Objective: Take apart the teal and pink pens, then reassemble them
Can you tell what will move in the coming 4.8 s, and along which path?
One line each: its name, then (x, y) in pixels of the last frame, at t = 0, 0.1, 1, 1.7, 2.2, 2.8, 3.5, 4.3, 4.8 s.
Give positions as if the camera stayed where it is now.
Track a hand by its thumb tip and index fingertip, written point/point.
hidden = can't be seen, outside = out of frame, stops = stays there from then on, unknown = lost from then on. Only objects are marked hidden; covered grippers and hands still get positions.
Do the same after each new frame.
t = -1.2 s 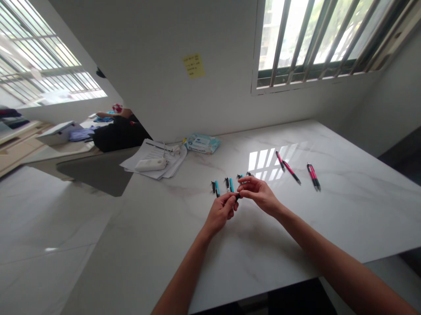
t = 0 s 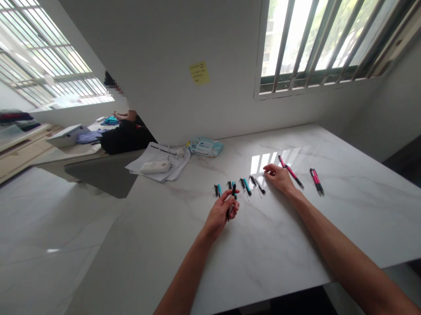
white pen barrel: (230, 207) (230, 206) (237, 205) (237, 203) (236, 201) (237, 200) (237, 201) (236, 200) (236, 206)
black grip section of white pen: (234, 192) (233, 192) (242, 198) (242, 196) (238, 191) (242, 194) (242, 194) (249, 173) (272, 171)
left hand: (235, 197)/(238, 194) (236, 197)/(237, 195) (242, 203)/(240, 214) (243, 200)/(246, 205) (238, 198)/(240, 205) (241, 200)/(243, 207) (242, 200)/(243, 207) (240, 199)/(244, 203) (237, 198)/(241, 200)
right hand: (266, 174)/(263, 171) (265, 174)/(262, 172) (241, 198)/(249, 199) (243, 201)/(235, 186) (244, 200)/(237, 187) (242, 199)/(237, 187) (244, 197)/(237, 185) (251, 177)/(249, 164) (271, 173)/(271, 169)

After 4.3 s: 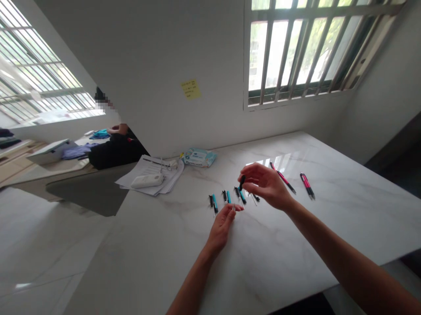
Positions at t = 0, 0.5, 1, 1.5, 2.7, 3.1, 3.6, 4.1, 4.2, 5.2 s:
white pen barrel: (232, 210) (232, 216) (232, 215) (231, 215) (217, 211) (206, 206) (220, 211) (222, 211) (222, 211) (226, 214)
black grip section of white pen: (242, 182) (267, 178) (262, 184) stops
thin ink refill of white pen: hidden hidden hidden hidden (235, 216) (266, 181) (273, 188) (269, 190) (269, 190) (267, 194)
left hand: (236, 209)/(240, 212) (233, 207)/(238, 210) (234, 207)/(238, 210) (233, 207)/(237, 209) (232, 206)/(231, 206) (220, 201)/(220, 201) (233, 208)/(234, 207) (234, 209)/(236, 208) (234, 209)/(235, 208) (237, 210)/(235, 221)
right hand: (245, 186)/(242, 173) (266, 181)/(265, 176) (264, 182)/(261, 179) (266, 182)/(262, 179) (232, 211)/(230, 211) (260, 182)/(259, 180) (273, 183)/(270, 184) (268, 186)/(265, 185) (268, 186)/(264, 185) (236, 217)/(230, 213)

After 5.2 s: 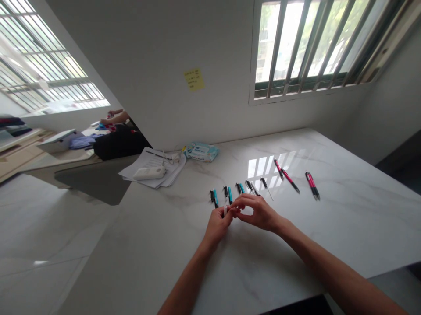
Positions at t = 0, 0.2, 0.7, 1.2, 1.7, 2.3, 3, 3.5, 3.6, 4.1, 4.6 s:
white pen barrel: (226, 211) (226, 211) (225, 210) (224, 209) (224, 206) (224, 206) (223, 205) (225, 206) (223, 207) (232, 201) (244, 190)
left hand: (237, 207)/(235, 218) (237, 206)/(235, 218) (238, 207)/(239, 212) (237, 207)/(239, 208) (235, 206)/(235, 202) (235, 205)/(235, 202) (234, 205)/(233, 200) (235, 206)/(234, 201) (234, 205)/(234, 201) (233, 190)/(233, 183) (239, 194)/(236, 194)
right hand: (236, 214)/(230, 210) (237, 214)/(231, 210) (262, 181)/(260, 178) (264, 182)/(260, 179) (262, 185)/(251, 180) (262, 183)/(255, 181) (261, 184)/(256, 180) (260, 184)/(257, 179) (260, 183)/(258, 177) (239, 203)/(241, 197) (247, 188)/(248, 188)

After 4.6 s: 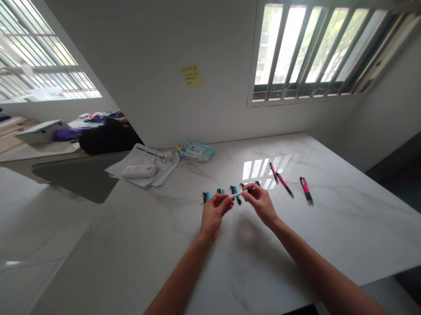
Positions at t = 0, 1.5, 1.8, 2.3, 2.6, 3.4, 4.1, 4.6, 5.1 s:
white pen barrel: (237, 194) (267, 186) (268, 188) (264, 190) (263, 190) hidden hidden hidden hidden
left hand: (233, 198)/(229, 198) (238, 203)/(234, 202) (238, 203)/(234, 202) (238, 203)/(235, 202) (239, 203)/(236, 202) (242, 205)/(239, 201) stops
right hand: (241, 193)/(242, 192) (267, 185)/(264, 185) (268, 186)/(266, 185) (266, 187)/(264, 186) (264, 186)/(262, 186) (254, 186)/(254, 184) (257, 186)/(252, 185) (255, 187)/(250, 185) (254, 186)/(250, 183)

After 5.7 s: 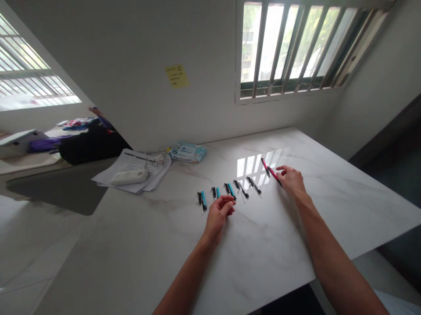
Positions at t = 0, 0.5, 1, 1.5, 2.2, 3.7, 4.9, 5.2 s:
pink pen barrel: (274, 175) (276, 165) (234, 275) (225, 313) outside (172, 309) outside outside
black grip section of pink pen: hidden (284, 165) (238, 238) (233, 253) (212, 266) (203, 246) (194, 259) (187, 263)
left hand: (234, 202)/(234, 200) (233, 201)/(233, 197) (237, 244)/(240, 237) (229, 258)/(235, 261) (206, 261)/(211, 292) (203, 257)/(213, 261) unknown
right hand: (277, 173)/(275, 170) (278, 165)/(280, 160) (240, 236)/(243, 237) (239, 245)/(238, 245) (221, 257)/(223, 250) (198, 256)/(194, 248) (199, 260)/(192, 237) (197, 258)/(186, 234)

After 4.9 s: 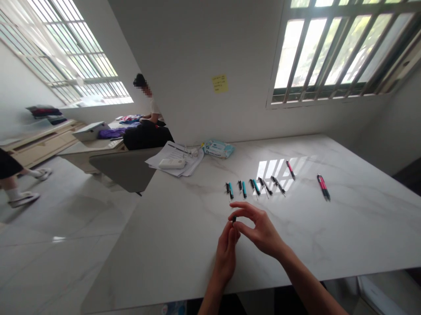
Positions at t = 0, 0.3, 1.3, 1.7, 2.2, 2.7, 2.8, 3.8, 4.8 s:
pink pen barrel: (233, 228) (233, 228) (229, 224) (229, 224) (220, 227) (214, 216) (216, 217) (219, 207) (222, 210)
black grip section of pink pen: (234, 220) (233, 216) (233, 209) stops
thin ink refill of pink pen: hidden hidden (225, 213) (224, 213) (241, 211) (228, 218) (228, 220) (238, 211) (237, 213)
right hand: (235, 224)/(230, 206) (237, 218)/(229, 200) (241, 206)/(236, 200) (236, 213)/(231, 203) (241, 206)/(236, 207) (231, 226)/(229, 227) (231, 225)/(229, 226) (245, 219)/(241, 215) (241, 216)/(235, 210)

